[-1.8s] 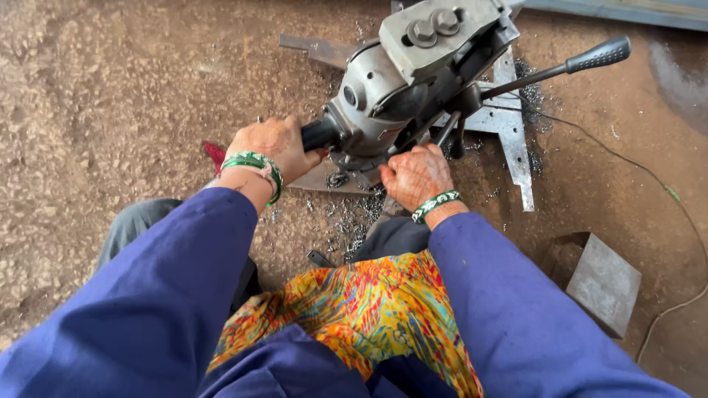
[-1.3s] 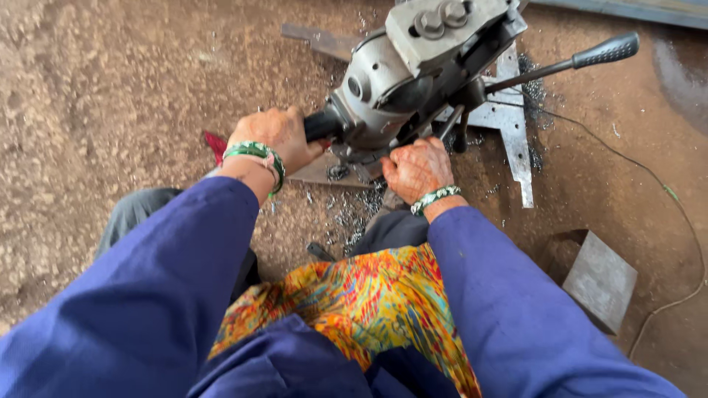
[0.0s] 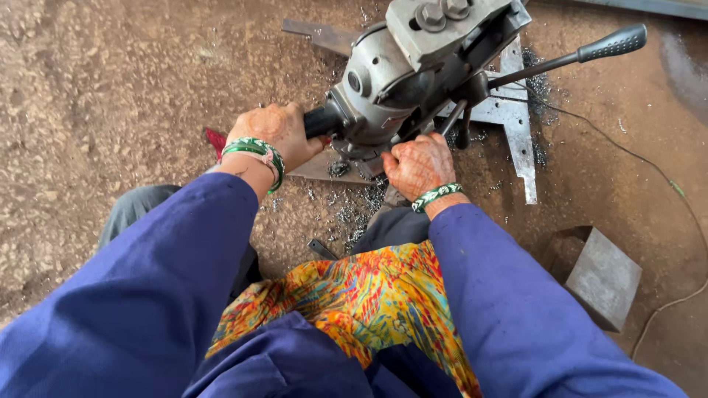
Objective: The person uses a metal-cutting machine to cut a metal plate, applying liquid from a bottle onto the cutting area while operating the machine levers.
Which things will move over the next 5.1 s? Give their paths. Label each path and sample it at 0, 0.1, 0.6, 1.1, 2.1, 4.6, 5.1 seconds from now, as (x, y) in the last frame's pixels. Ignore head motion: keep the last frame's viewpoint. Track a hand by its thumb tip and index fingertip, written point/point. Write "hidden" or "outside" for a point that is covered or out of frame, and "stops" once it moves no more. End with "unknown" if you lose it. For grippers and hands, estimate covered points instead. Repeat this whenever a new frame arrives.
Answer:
right hand: (383, 157)/(400, 166) (383, 159)/(402, 168) (383, 159)/(399, 167) (382, 161)/(400, 169) (383, 159)/(400, 168) (426, 325)/(460, 334) (453, 305)/(479, 322)

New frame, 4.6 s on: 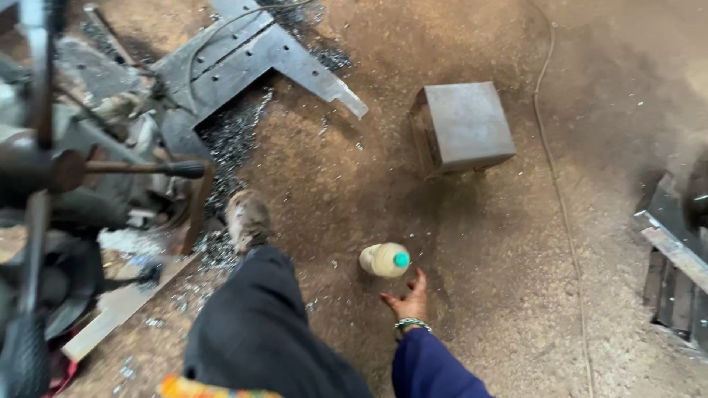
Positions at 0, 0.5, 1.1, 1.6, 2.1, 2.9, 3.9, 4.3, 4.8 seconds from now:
plastic bottle of milky liquid with green cap: (384, 260) (395, 258) (441, 203) outside (227, 391) outside (215, 362) (213, 350) (210, 345)
right hand: (383, 297)/(418, 273) (388, 260)/(421, 250) (528, 200)/(488, 133) outside (174, 352)/(194, 355) (156, 379)/(190, 369) (163, 326)/(169, 344) (163, 312)/(166, 331) (161, 308)/(163, 328)

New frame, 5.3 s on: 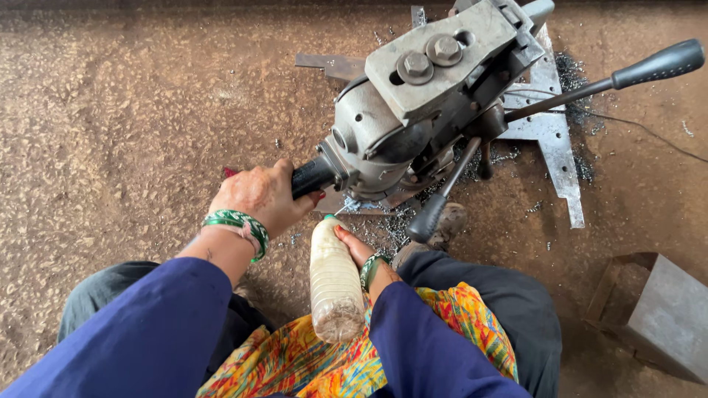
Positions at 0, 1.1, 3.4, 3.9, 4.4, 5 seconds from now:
plastic bottle of milky liquid with green cap: (335, 280) (337, 280) outside (440, 389) (442, 359) hidden
right hand: (337, 228)/(326, 237) (337, 230)/(326, 243) outside (435, 388)/outside (432, 378)/(460, 380) (495, 380)/(511, 381)

